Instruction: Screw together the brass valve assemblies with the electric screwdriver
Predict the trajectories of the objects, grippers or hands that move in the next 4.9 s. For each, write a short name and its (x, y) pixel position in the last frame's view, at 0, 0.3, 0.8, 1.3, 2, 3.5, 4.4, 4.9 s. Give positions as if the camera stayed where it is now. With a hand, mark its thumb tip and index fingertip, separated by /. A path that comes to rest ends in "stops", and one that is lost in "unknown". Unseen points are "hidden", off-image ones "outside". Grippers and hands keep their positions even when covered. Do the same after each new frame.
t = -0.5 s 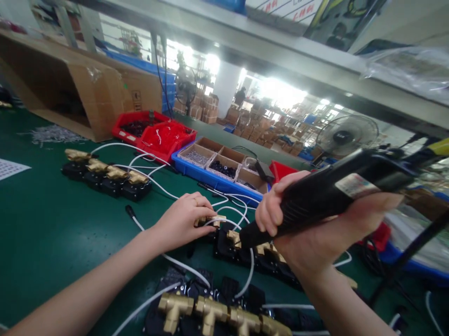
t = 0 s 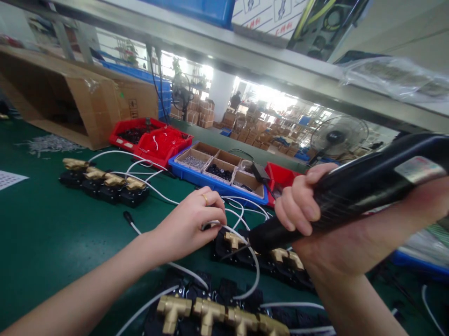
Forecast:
black electric screwdriver: (351, 191) (317, 194) (305, 198) (304, 200) (301, 197) (289, 193) (292, 193) (285, 196)
white cable: (255, 259) (265, 263) stops
left hand: (222, 222)/(223, 229) (221, 205)/(229, 204) (222, 238)/(231, 230) (222, 235)/(229, 234) (225, 238)/(233, 237) (222, 239)/(217, 256) (221, 239)/(221, 256) (224, 244)/(224, 261)

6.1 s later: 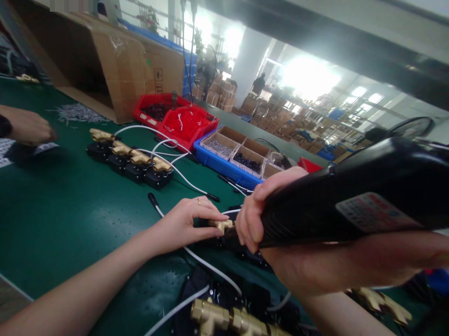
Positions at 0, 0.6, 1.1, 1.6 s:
left hand: (225, 234)/(227, 233) (223, 226)/(227, 229) (227, 224)/(222, 235) (220, 225)/(222, 228)

